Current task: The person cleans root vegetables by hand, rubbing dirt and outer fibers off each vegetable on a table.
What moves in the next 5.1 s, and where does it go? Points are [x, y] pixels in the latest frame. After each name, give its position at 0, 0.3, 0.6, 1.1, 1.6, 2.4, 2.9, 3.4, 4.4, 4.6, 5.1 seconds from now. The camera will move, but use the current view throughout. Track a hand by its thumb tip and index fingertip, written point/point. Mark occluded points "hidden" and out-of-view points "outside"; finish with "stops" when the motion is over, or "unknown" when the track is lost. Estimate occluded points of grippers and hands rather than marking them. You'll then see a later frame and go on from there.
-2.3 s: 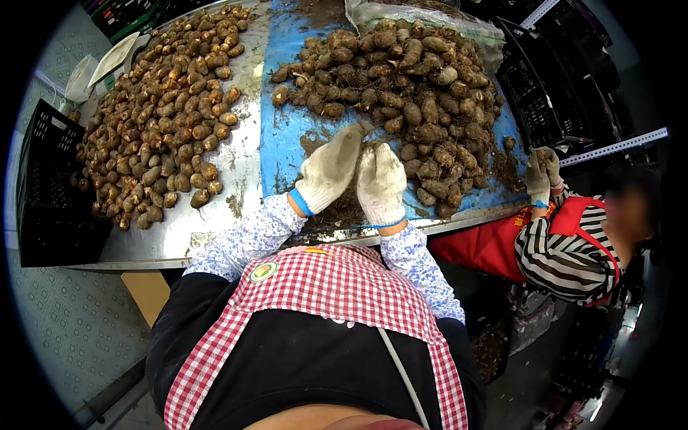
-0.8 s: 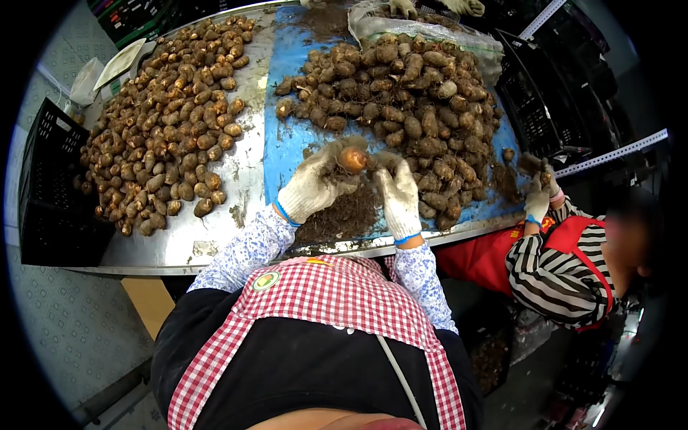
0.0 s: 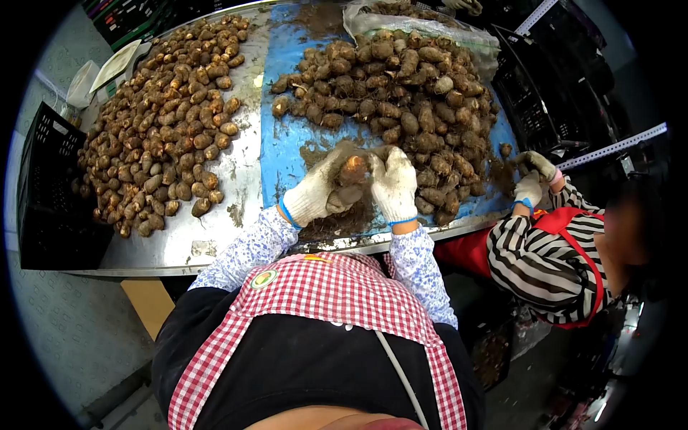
brown taro root with orange tip: [353, 170] [351, 161] [353, 162] [344, 154] [348, 154] [346, 156] [352, 168] [348, 172] [360, 175] [348, 168] [354, 177]
left hand: [344, 160]/[361, 152] [342, 152]/[362, 153] [347, 166]/[356, 152] [331, 146]/[345, 139] [335, 168]/[339, 139] [329, 152]/[344, 137] [347, 182]/[349, 153] [348, 189]/[351, 156] [358, 184]/[354, 167] [349, 177]/[348, 163] [361, 187]/[359, 165]
right hand: [376, 155]/[384, 157] [356, 172]/[370, 172] [342, 179]/[351, 185] [370, 166]/[379, 165] [373, 168]/[378, 166] [384, 165]/[387, 166] [383, 156]/[394, 156] [366, 165]/[370, 161] [377, 158]/[380, 158] [379, 162]/[375, 154] [375, 168]/[387, 164]

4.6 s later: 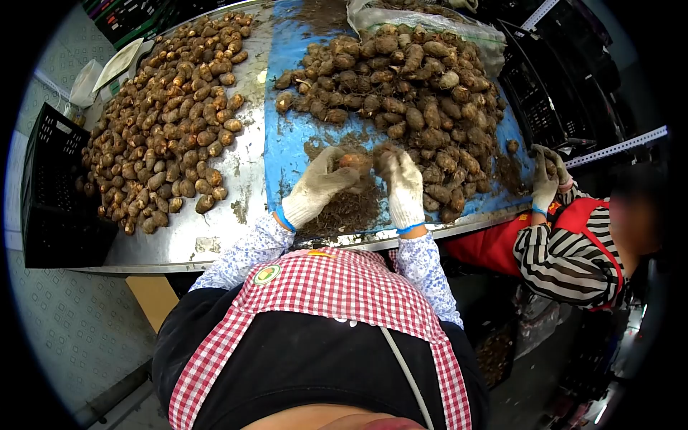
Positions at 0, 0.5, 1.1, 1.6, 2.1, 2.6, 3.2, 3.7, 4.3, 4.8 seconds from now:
brown taro root with orange tip: [355, 162] [361, 171] [349, 167] [354, 171] [352, 170] [349, 171] [354, 176] [242, 98] hidden hidden
elongated brown taro root: hidden hidden hidden hidden hidden hidden hidden hidden [397, 184] [351, 167]
left hand: [355, 171]/[354, 157] [368, 181]/[366, 159] [354, 185]/[356, 149] [356, 191]/[358, 168] [350, 185]/[356, 155] [350, 186]/[348, 139] [354, 191]/[355, 144] [232, 99]/[241, 84] [349, 149]/[347, 130] [344, 148]/[354, 167]
right hand: [386, 156]/[382, 148] [383, 163]/[394, 159] [393, 161]/[400, 163] [358, 184]/[358, 166] [392, 159]/[388, 156] [383, 163]/[386, 161] [380, 168]/[383, 161] [403, 193]/[416, 200] [399, 195]/[411, 173] [363, 176]/[374, 150]

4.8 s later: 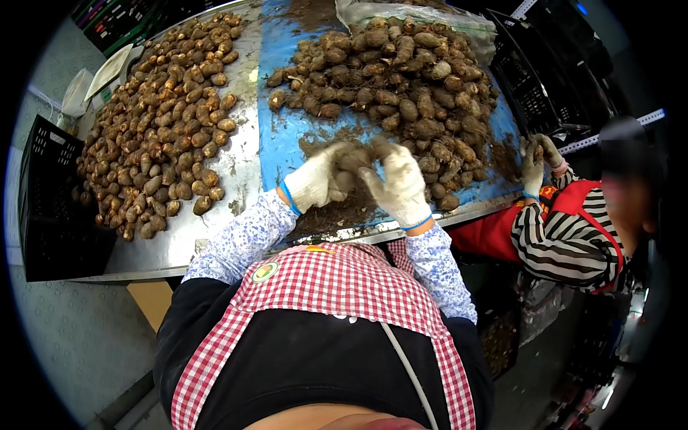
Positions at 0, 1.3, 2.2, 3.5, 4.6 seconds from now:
left hand: [344, 142]/[355, 160] [341, 141]/[349, 150] [346, 145]/[355, 160] [334, 155]/[349, 154] [323, 146]/[332, 145]
right hand: [365, 167]/[374, 142] [379, 152]/[382, 148] [367, 162]/[369, 153] [362, 170]/[370, 174] [373, 162]/[367, 150]

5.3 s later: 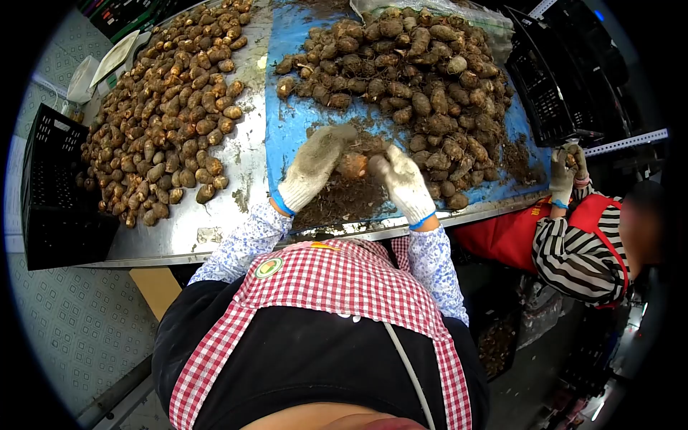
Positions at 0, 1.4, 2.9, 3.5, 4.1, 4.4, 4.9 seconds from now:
elongated brown taro root: [353, 166] [369, 160] [370, 171] [380, 172] [378, 170] [370, 172] [375, 166]
left hand: [334, 142]/[341, 135] [338, 134]/[348, 128] [367, 163]/[367, 159] [364, 161]/[370, 151] [374, 171]/[373, 157] [351, 141]/[349, 138] [368, 163]/[375, 150]
right hand: [371, 163]/[369, 161] [374, 169]/[378, 147] [368, 177]/[378, 148] [393, 185]/[397, 160] [377, 180]/[395, 148] [376, 188]/[388, 152] [380, 176]/[392, 148]

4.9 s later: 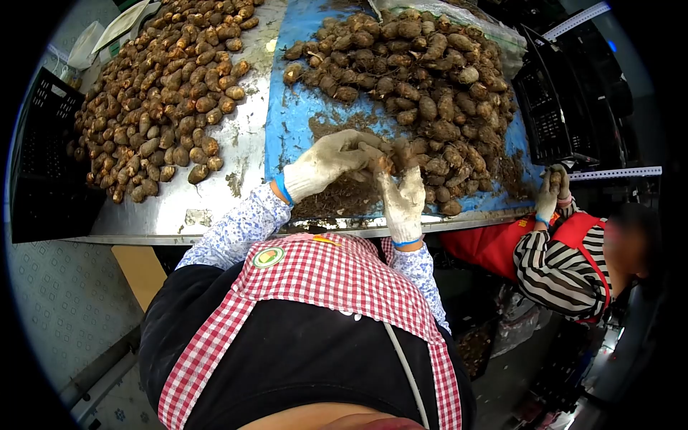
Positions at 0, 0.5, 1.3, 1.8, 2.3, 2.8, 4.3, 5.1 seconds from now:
elongated brown taro root: [377, 161] [365, 158] [371, 171] [381, 168] [364, 161] [356, 168] hidden hidden
left hand: [372, 157]/[378, 145] [354, 149]/[359, 141] [343, 131]/[351, 108] [367, 167]/[370, 156] [353, 157]/[355, 143] [342, 123]/[344, 117] [387, 149]/[392, 157] [381, 151]/[390, 129]
right hand: [381, 172]/[396, 146] [386, 151]/[389, 149] [375, 182]/[382, 158] [377, 169]/[387, 158] [370, 170]/[372, 160] [355, 180]/[373, 155] [398, 167]/[413, 162] [383, 157]/[385, 152]

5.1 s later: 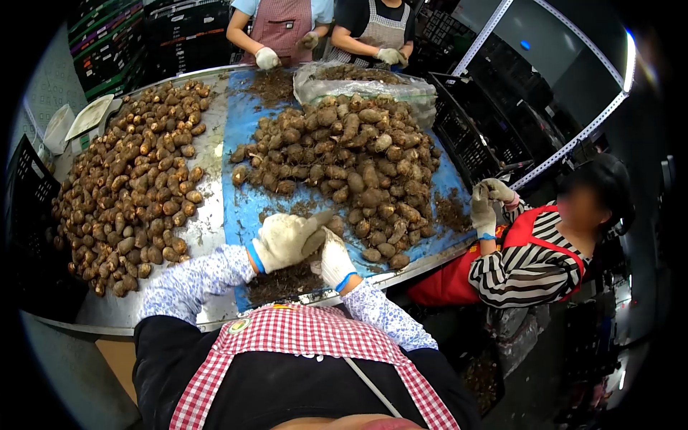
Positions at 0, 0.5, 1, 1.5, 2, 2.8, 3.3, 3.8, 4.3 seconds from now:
plump brown taro root with pale tip: [332, 227] [315, 220] [310, 219] [297, 227] [288, 227] [296, 231] [309, 252] [309, 235] [307, 244]
left hand: [315, 225]/[318, 206] [307, 202]/[313, 193] [289, 210]/[305, 198] [277, 203]/[299, 209] [277, 219]/[298, 227] [280, 214]/[298, 218] [291, 238]/[298, 229] [295, 222]/[304, 216] [300, 219]/[306, 221]
right hand: [321, 230]/[324, 226] [321, 219]/[325, 207] [311, 225]/[315, 218] [317, 234]/[320, 233] [320, 232]/[324, 223] [325, 235]/[327, 229] [320, 229]/[321, 225] [310, 249]/[314, 226] [310, 252]/[312, 230]

